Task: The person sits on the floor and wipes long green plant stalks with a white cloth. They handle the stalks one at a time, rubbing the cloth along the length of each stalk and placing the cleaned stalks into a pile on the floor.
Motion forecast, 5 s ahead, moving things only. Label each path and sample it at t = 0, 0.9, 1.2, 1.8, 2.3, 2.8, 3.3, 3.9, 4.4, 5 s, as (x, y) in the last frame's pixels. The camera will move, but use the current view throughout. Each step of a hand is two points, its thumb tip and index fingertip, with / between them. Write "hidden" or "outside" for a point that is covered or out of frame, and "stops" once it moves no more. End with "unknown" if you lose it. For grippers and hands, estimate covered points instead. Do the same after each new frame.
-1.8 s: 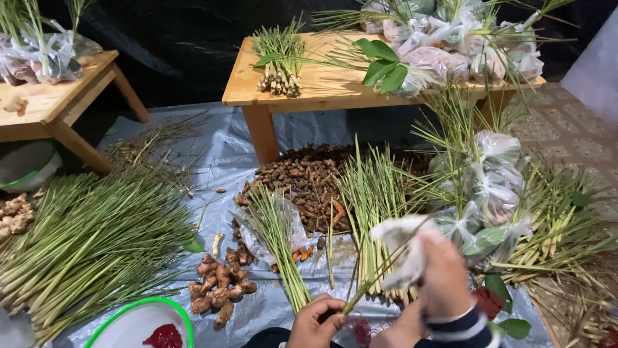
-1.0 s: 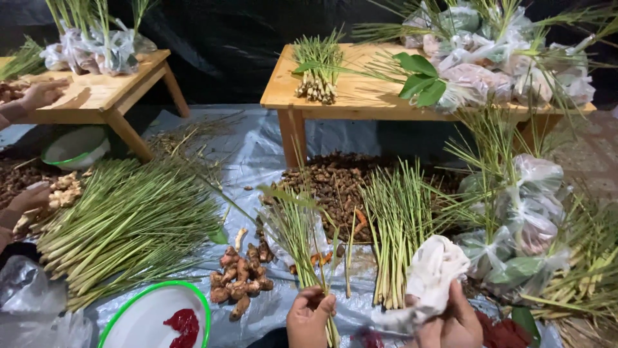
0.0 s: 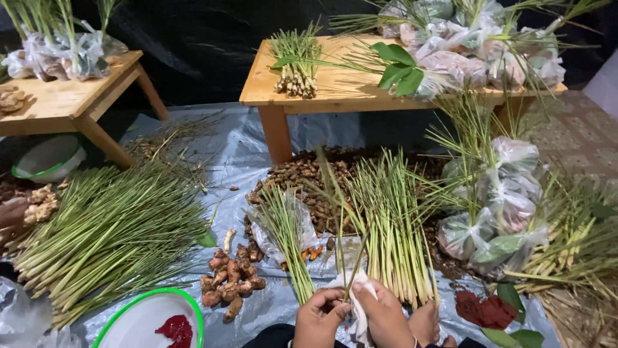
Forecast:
white cloth: (359, 300) (459, 204) (552, 210) (365, 272) (369, 283) (375, 289) (380, 294) (427, 267) (583, 170) (415, 295)
long green lemongrass stalk: (348, 268) (325, 253) (320, 250) (345, 243) (354, 256) (362, 263) (371, 262) (401, 264) (361, 249) (343, 248)
right hand: (354, 282)/(349, 292) (485, 180)/(461, 182) (548, 216)/(561, 192) (374, 270)/(374, 251) (360, 282)/(358, 267) (368, 285)/(364, 265) (376, 284)/(376, 268) (433, 246)/(449, 233) outside/(598, 152) (438, 282)/(408, 276)

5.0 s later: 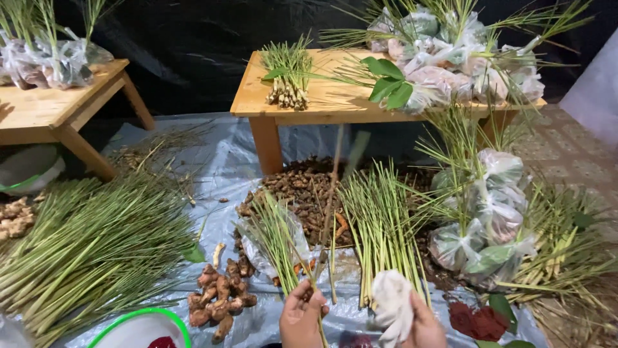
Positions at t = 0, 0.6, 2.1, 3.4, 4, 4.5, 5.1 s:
white cloth: (392, 304) (359, 281) (542, 223) (386, 301) (430, 289) (342, 318) outside
long green lemongrass stalk: (322, 259) (334, 264) (335, 260) (373, 280) (325, 266) (325, 279) (301, 284)
left hand: (319, 292)/(308, 285) (333, 304)/(324, 294) (337, 308)/(332, 296) (349, 319)/(347, 310) (327, 300)/(324, 290) (338, 296)/(336, 295) (307, 287)/(313, 286)
right hand: (413, 291)/(385, 286) (352, 303)/(350, 285) (537, 225)/(542, 231) (386, 288)/(381, 273) (423, 314)/(434, 288) (340, 315)/(334, 305) (357, 332)/(369, 338)

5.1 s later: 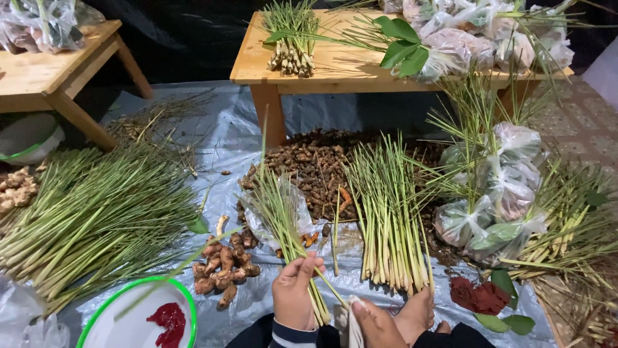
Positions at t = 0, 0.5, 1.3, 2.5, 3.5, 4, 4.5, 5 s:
white cloth: (351, 324) (341, 302) (363, 269) (370, 267) (375, 257) (350, 274) (367, 260) (361, 261)
long green lemongrass stalk: (303, 254) (326, 249) (381, 237) (374, 229) (384, 223) (361, 230) (372, 233) (367, 232)
left hand: (309, 258)/(316, 257) (331, 266)/(340, 263) (349, 281)/(350, 278) (375, 308)/(364, 305) (374, 305)/(368, 309) (361, 294)/(363, 288) (367, 299)/(374, 302) (364, 295)/(372, 299)
right hand: (357, 301)/(370, 307) (345, 298)/(332, 283) (373, 261)/(383, 247) (377, 251)/(381, 240) (387, 235)/(376, 247) (353, 269)/(347, 267) (377, 249)/(358, 250) (370, 257)/(356, 263)

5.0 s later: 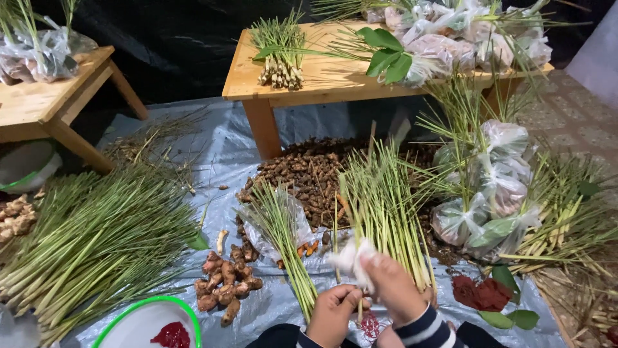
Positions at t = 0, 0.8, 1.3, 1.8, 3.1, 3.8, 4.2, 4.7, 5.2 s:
white cloth: (355, 261) (350, 320) (397, 278) (351, 269) (364, 267) (424, 232) (533, 188) (366, 294) (348, 292)
long green lemongrass stalk: (359, 232) (298, 255) (304, 245) (319, 235) (366, 243) (378, 262) (336, 250) (330, 251) (355, 261)
left hand: (361, 295)/(369, 298) (302, 264)/(311, 263) (306, 265)/(317, 260) (321, 268)/(320, 261) (345, 284)/(345, 275) (343, 288)/(345, 286) (336, 281)/(338, 280) (330, 279)/(325, 271) (345, 291)/(340, 290)
right hand: (363, 256)/(350, 264) (361, 313)/(433, 288) (414, 285)/(399, 270) (364, 261)/(365, 243) (363, 254)/(365, 262) (434, 210)/(438, 223) (551, 198)/(551, 183) (394, 280)/(369, 273) (349, 284)/(345, 280)

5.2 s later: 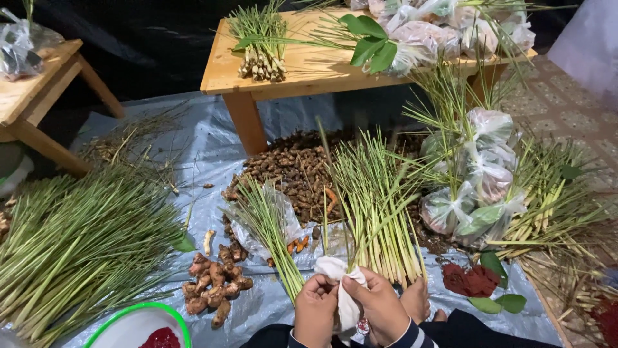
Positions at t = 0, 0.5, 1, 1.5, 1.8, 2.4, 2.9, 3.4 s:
white cloth: (344, 288) (356, 278) (390, 256) (422, 246) (427, 245) (467, 224) (444, 240) (315, 325)
long green lemongrass stalk: (350, 256) (368, 254) (400, 242) (409, 258) (412, 259) (418, 260) (315, 261) (284, 263)
left hand: (341, 286)/(336, 286) (346, 287)/(334, 290) (351, 296)/(336, 295) (354, 303)/(339, 301) (355, 305)/(340, 303) (355, 306)/(341, 303) (318, 270)/(315, 262) (285, 270)/(281, 265)
right hand: (344, 279)/(340, 276) (360, 263)/(357, 257) (402, 238)/(395, 239) (434, 229)/(432, 226) (440, 230)/(435, 224) (487, 203)/(475, 200) (467, 235)/(447, 221) (307, 310)/(304, 311)

